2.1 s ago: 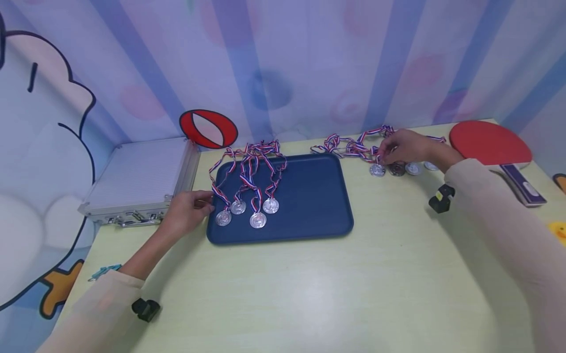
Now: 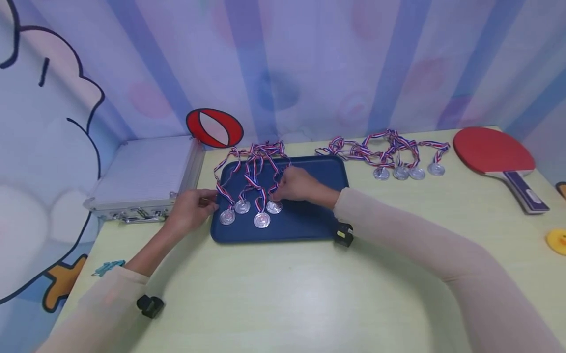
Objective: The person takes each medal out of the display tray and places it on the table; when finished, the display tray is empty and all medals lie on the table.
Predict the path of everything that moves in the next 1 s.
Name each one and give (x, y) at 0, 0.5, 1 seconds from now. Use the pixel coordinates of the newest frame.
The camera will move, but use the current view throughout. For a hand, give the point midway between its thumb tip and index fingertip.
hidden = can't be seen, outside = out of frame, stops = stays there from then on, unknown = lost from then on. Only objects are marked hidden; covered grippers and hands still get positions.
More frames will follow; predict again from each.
silver medal with striped ribbon: (274, 207) (276, 206) (293, 193)
right hand: (280, 198) (278, 197) (290, 181)

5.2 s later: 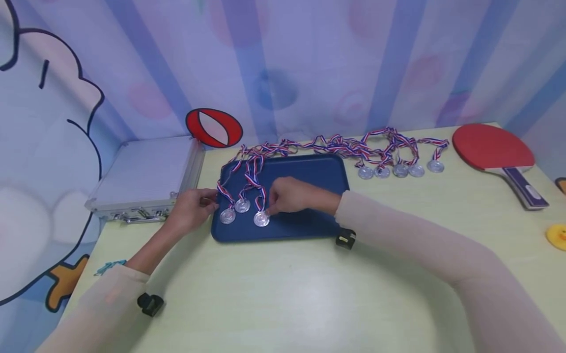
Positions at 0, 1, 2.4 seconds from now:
silver medal with striped ribbon: (262, 219) (261, 215) (332, 140)
right hand: (272, 211) (267, 203) (327, 133)

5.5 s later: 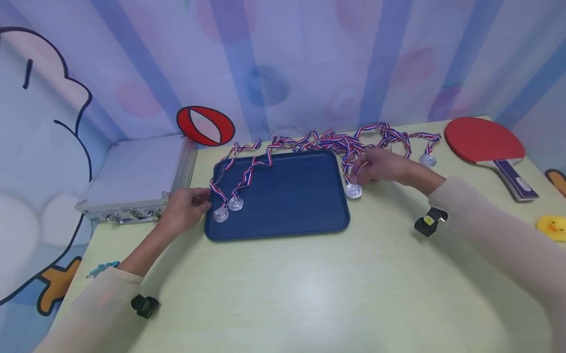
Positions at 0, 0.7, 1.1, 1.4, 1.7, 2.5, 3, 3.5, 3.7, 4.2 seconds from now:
silver medal with striped ribbon: (235, 204) (235, 204) (235, 204) (235, 204) (235, 204) (235, 204) (236, 202) (240, 201) (244, 199) (293, 180)
right hand: (348, 179) (352, 188) (361, 177) (364, 160) (341, 152) (248, 195) (237, 192) (242, 191) (247, 191) (288, 174)

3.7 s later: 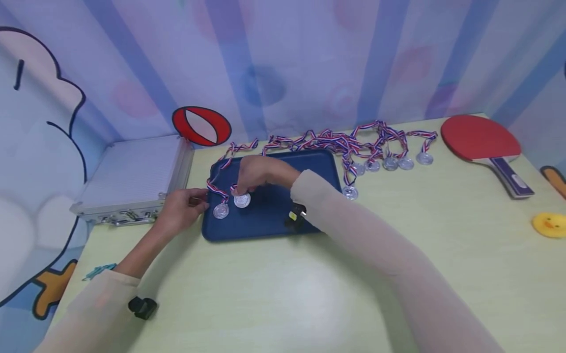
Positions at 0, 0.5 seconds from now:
silver medal with striped ribbon: (241, 199) (291, 180)
right hand: (245, 191) (285, 174)

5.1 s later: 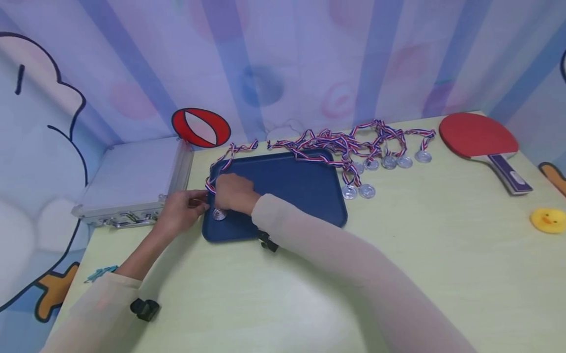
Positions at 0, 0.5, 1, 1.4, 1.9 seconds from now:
silver medal with striped ribbon: (219, 213) (222, 213) (229, 208) (240, 205) (264, 190)
right hand: (224, 200) (227, 198) (233, 196) (242, 194) (264, 180)

